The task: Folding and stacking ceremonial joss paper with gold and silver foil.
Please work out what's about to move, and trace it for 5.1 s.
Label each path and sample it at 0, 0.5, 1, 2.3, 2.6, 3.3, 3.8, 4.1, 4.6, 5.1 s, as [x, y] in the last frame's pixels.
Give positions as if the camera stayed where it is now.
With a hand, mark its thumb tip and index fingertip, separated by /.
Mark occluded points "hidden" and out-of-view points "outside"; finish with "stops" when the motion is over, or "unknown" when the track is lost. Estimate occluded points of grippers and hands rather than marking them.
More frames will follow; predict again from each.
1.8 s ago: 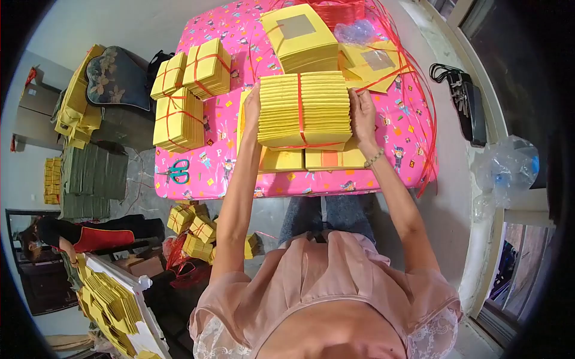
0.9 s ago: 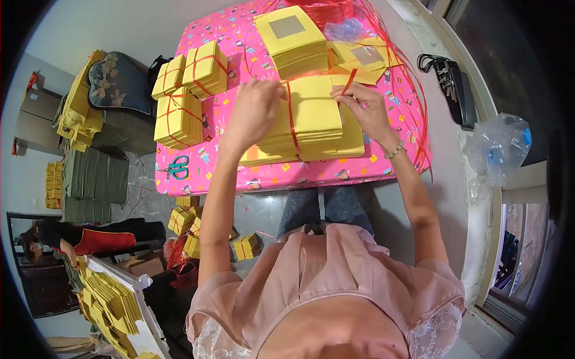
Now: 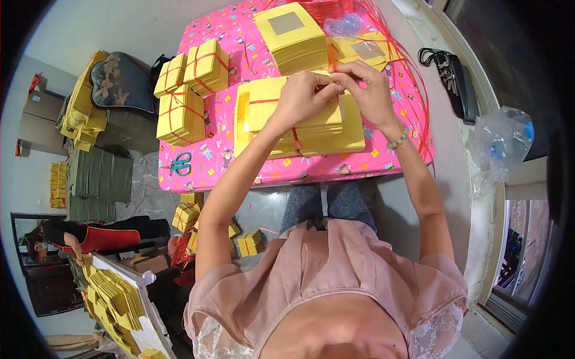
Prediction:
left hand: [342, 89]/[334, 92] [324, 94]/[335, 88] [320, 93]/[327, 87] [318, 111]/[320, 108] [321, 116]/[322, 115] [342, 112]/[336, 104] [344, 107]/[338, 108] [342, 105]/[335, 107] [338, 115]/[334, 113] [328, 121]/[335, 112]
right hand: [336, 77]/[335, 72] [344, 88]/[341, 88] [334, 83]/[331, 90] [332, 115]/[335, 120] [335, 123]/[340, 124] [350, 109]/[360, 108] [351, 111]/[355, 115] [348, 115]/[351, 120] [342, 123]/[345, 126] [336, 120]/[332, 117]

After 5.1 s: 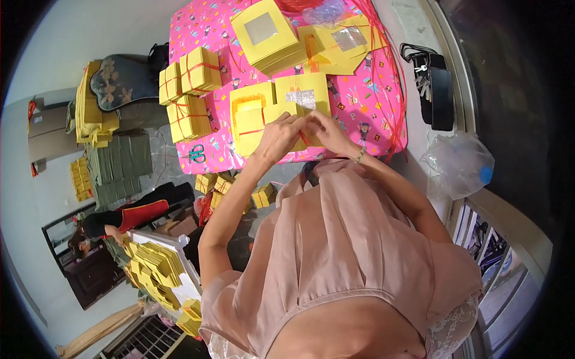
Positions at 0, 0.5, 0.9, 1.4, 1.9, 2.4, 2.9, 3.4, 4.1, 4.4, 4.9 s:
yellow joss paper bundle with red ribbon: [268, 128] [269, 128] [268, 129] [271, 128] [272, 129] [277, 113] [288, 116] [292, 116] stops
left hand: [298, 133]/[303, 127] [293, 126]/[299, 119] [295, 126]/[297, 120] [289, 132]/[288, 129] [245, 124]/[237, 117] [258, 132]/[245, 117] [282, 139]/[262, 124] [274, 134]/[266, 125] [268, 105]/[264, 99] stops
right hand: [308, 127]/[306, 123] [301, 116]/[296, 116] [304, 118]/[301, 115] [314, 120]/[316, 116] [309, 119]/[313, 114] [296, 122]/[306, 107] [311, 135]/[321, 101] [306, 106]/[314, 91] [304, 91]/[316, 81] stops

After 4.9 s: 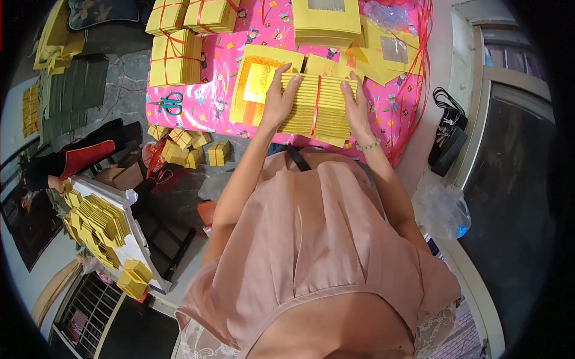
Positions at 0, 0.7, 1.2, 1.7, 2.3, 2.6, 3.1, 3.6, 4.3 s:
left hand: [297, 79]/[289, 67] [302, 94]/[290, 78] [284, 92]/[275, 74] [299, 121]/[279, 92] [303, 87]/[290, 76] [302, 87]/[291, 77] [301, 86]/[287, 77] [343, 89]/[341, 84] [341, 88]/[339, 85]
right hand: [343, 82]/[351, 74] [339, 95]/[338, 86] [371, 101]/[349, 90] [352, 128]/[366, 106] [354, 89]/[351, 82] [353, 91]/[354, 82] [346, 96]/[353, 86] [342, 101]/[351, 98] [347, 103]/[354, 96]

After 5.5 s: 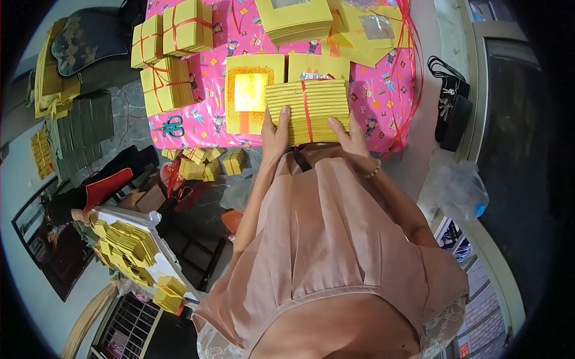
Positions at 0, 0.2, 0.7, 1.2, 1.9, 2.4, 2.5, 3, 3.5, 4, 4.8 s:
yellow joss paper bundle with red ribbon: [307, 111] [307, 110] [315, 107] [239, 70] [127, 49] [135, 44] [132, 53] [133, 38] stops
left hand: [285, 109]/[278, 99] [286, 108]/[278, 98] [290, 113]/[273, 97] [203, 99]/[234, 78] [128, 61]/[143, 56] [135, 48]/[144, 51] [132, 58]/[136, 63] [288, 137]/[286, 124] [299, 137]/[303, 124] [299, 134]/[299, 129] [301, 122]/[298, 119]
right hand: [331, 120]/[340, 99] [331, 119]/[339, 99] [358, 108]/[349, 101] [286, 76]/[283, 41] [125, 21]/[143, 10] [165, 1]/outside [187, 18]/[193, 8] [327, 131]/[327, 119] [328, 139]/[329, 127] [331, 133]/[333, 129] [330, 135]/[333, 127]

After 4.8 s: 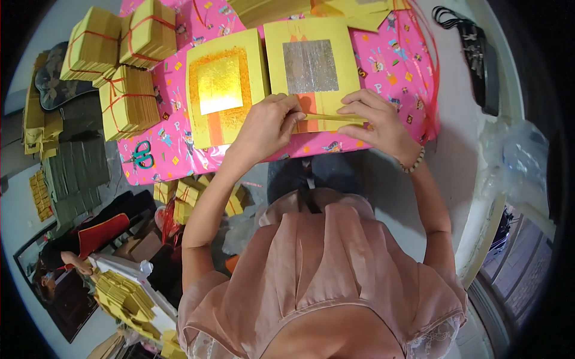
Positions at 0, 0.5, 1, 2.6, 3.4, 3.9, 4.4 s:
yellow joss paper sheets with silver foil: [312, 70] [315, 65] [312, 40] [308, 38] [309, 38] [313, 28] [387, 57]
left hand: [299, 115]/[295, 112] [305, 102]/[311, 86] [331, 88]/[333, 49] [330, 84]/[326, 46] [325, 80]/[319, 42] [300, 47]/[318, 25] [308, 87]/[322, 60]
right hand: [345, 126]/[347, 113] [348, 82]/[351, 78] [328, 23]/[331, 18] [334, 86]/[332, 51] [335, 71]/[326, 50] [350, 29]/[356, 19] [413, 77]/[410, 62]

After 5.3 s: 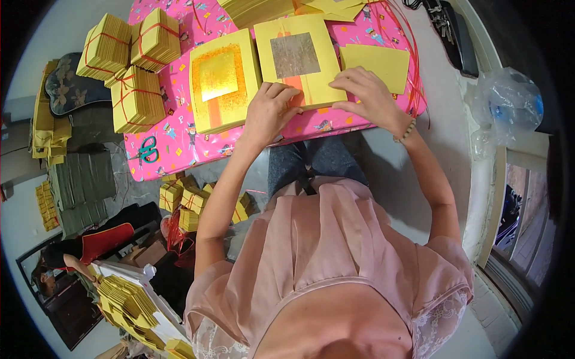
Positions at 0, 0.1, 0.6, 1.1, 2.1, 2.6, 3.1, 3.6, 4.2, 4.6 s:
yellow joss paper sheets with silver foil: [298, 61] [298, 60] [297, 59] [293, 45] [290, 31] stops
left hand: [296, 111]/[295, 93] [296, 111]/[294, 94] [294, 106]/[293, 96] [289, 88]/[292, 79] [310, 63]/[304, 31] [312, 62]/[303, 31] [312, 64]/[305, 34] [314, 68]/[305, 36] [314, 68]/[301, 34] [299, 53]/[299, 29]
right hand: [340, 100]/[338, 82] [337, 103]/[334, 85] [336, 94]/[340, 90] [335, 79]/[334, 69] [311, 19]/[313, 13] [308, 20]/[307, 16] [306, 13]/[312, 8] [312, 60]/[324, 56] [307, 58]/[312, 45] [309, 50]/[313, 41]

